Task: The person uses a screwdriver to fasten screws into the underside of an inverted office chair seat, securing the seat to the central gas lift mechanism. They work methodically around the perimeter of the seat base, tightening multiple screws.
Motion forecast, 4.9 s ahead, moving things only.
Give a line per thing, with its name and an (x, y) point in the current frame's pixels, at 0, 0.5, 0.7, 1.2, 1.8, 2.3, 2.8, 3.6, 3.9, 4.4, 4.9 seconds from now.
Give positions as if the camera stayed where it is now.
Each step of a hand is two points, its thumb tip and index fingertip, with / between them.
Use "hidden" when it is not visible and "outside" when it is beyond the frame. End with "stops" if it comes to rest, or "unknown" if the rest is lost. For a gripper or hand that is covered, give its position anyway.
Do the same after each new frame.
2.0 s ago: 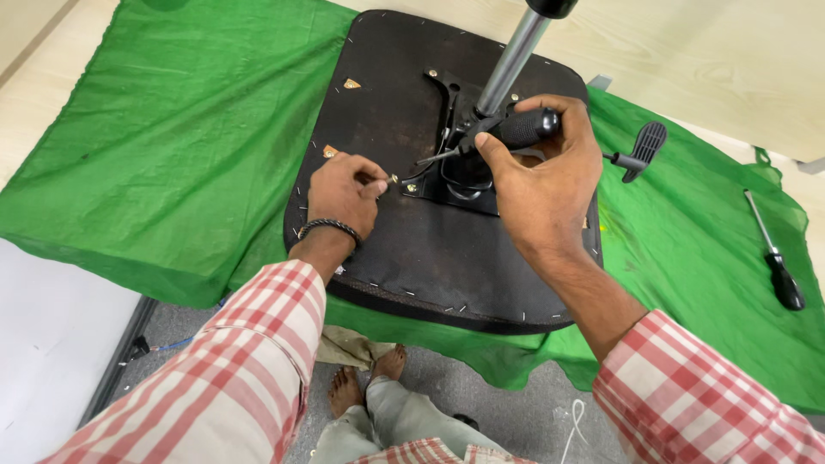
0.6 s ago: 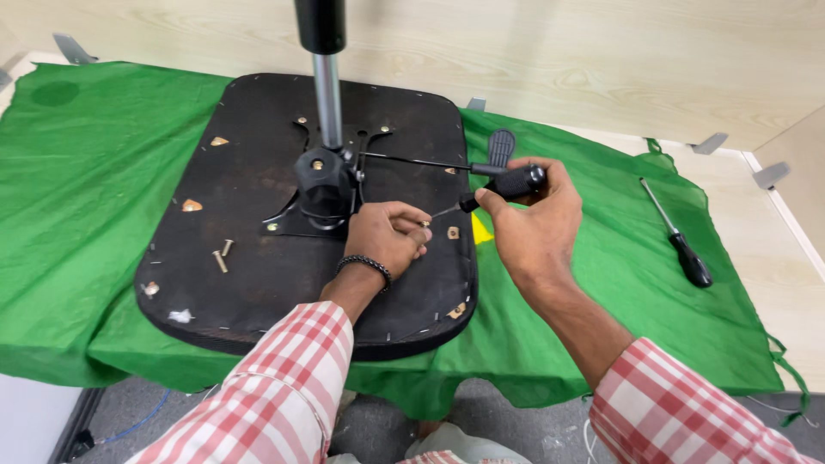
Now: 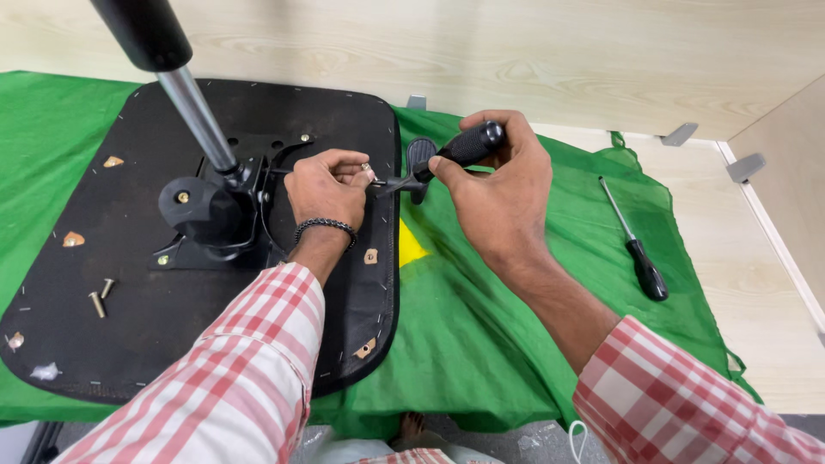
black-handled screwdriver: (445, 157) (443, 144) (445, 135) (433, 141) (425, 149) (410, 142) (381, 127) (387, 116) (381, 130) (383, 118) (382, 122)
brass-coloured screw: (370, 179) (365, 197) (369, 201) (368, 200) (377, 206) stops
left hand: (369, 173)/(363, 161) (362, 192)/(360, 184) (363, 201)/(364, 190) (367, 209)/(368, 198) (373, 215)/(376, 201) (377, 217)/(380, 201) (370, 212)/(374, 204) (373, 209)/(373, 198) (374, 213)/(375, 199) (383, 209)/(383, 202) (386, 205)/(383, 195)
right hand: (438, 165)/(468, 130) (437, 145)/(463, 114) (437, 138)/(464, 105) (422, 149)/(444, 113) (416, 158)/(428, 116) (402, 150)/(417, 108) (368, 139)/(370, 84) (355, 121)/(366, 66) (381, 144)/(360, 100) (356, 116)/(378, 82) (358, 123)/(380, 85)

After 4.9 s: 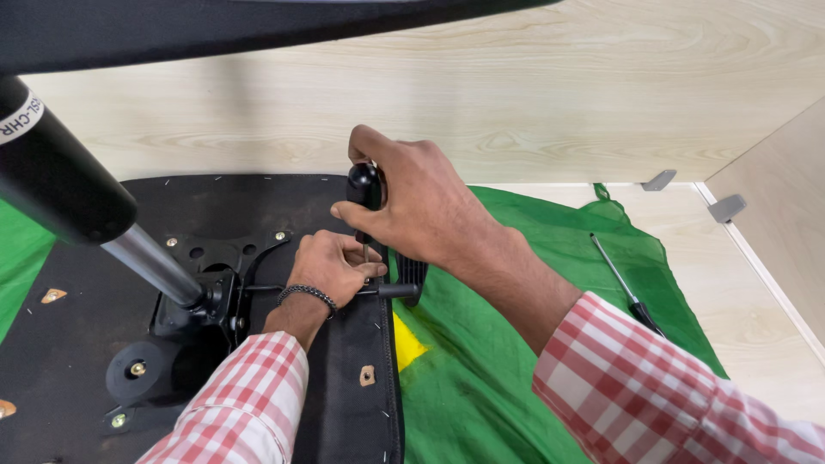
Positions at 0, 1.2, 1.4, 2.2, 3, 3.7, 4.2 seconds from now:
left hand: (378, 270)/(375, 260) (378, 260)/(383, 256) (377, 259)/(371, 260) (373, 254)/(377, 257) (371, 253)/(376, 259) (372, 250)/(379, 249) (371, 249)/(371, 243)
right hand: (340, 211)/(361, 170) (342, 210)/(349, 178) (344, 203)/(374, 180) (345, 205)/(349, 166) (348, 209)/(329, 173) (360, 203)/(327, 175) (351, 193)/(335, 156)

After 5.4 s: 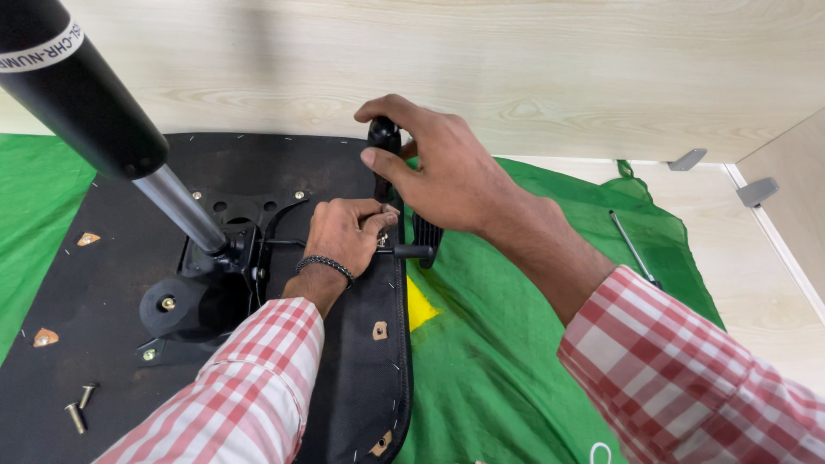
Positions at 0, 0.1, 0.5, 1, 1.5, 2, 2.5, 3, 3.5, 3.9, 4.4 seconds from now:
right hand: (368, 158)/(364, 122) (374, 157)/(349, 116) (362, 165)/(381, 132) (350, 168)/(382, 152) (357, 171)/(367, 152) (377, 160)/(368, 128) (356, 164)/(349, 140) (357, 153)/(372, 136) (363, 164)/(395, 152) (372, 172)/(388, 161) (379, 158)/(382, 136)

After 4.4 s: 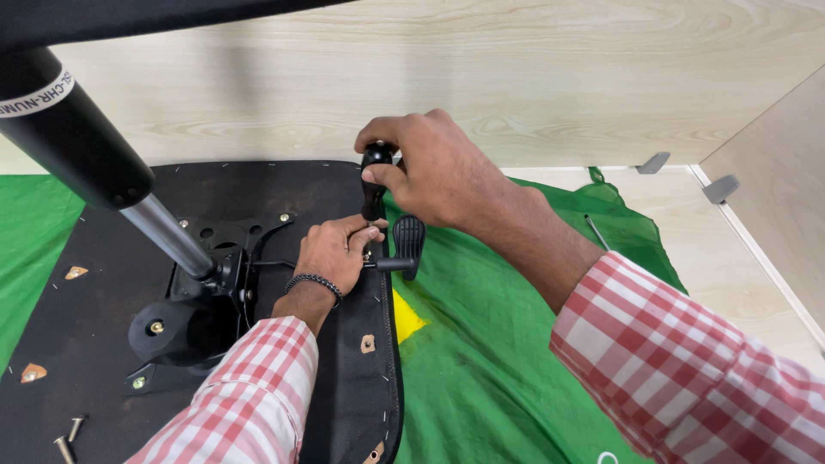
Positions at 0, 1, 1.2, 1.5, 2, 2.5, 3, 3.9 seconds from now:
black-handled screwdriver: (375, 184) (374, 186) (381, 191) (385, 191) (388, 197) (381, 190) (380, 193) (374, 196)
left hand: (378, 226)/(385, 223) (377, 234)/(373, 237) (382, 231)/(383, 234) (382, 231)/(381, 236) (386, 233)/(378, 230) stops
right hand: (364, 173)/(366, 153) (362, 174)/(371, 157) (365, 177)/(375, 169) (364, 172)/(398, 167) (368, 175)/(416, 175) (368, 168)/(387, 156) (371, 184)/(358, 175) (371, 199)/(383, 171)

